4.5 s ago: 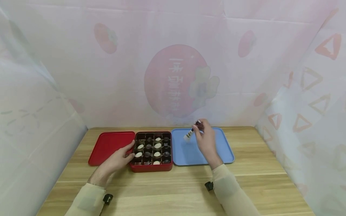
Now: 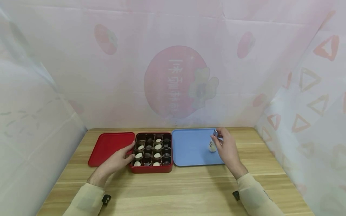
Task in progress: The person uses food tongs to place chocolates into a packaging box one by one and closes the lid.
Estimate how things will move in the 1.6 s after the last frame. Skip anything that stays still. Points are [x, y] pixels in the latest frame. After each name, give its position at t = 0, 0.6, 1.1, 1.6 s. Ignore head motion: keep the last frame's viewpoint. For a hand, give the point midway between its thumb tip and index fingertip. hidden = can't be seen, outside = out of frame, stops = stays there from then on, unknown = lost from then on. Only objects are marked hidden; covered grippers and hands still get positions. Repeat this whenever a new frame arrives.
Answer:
metal food tongs: [214, 139] [212, 137] [199, 131] hidden
white chocolate: [212, 149] [208, 147] [194, 141] hidden
right hand: [208, 134] [207, 131] [193, 126] unknown

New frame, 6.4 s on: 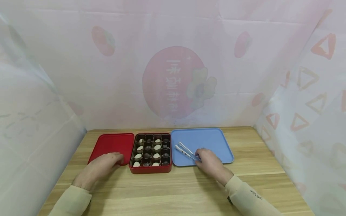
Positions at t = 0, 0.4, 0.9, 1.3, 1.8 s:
red square box lid: [111, 149] [109, 145] [110, 136] [117, 131] hidden
left hand: [118, 166] [114, 158] [106, 141] [106, 135] unknown
right hand: [191, 159] [190, 159] [190, 156] [187, 150] unknown

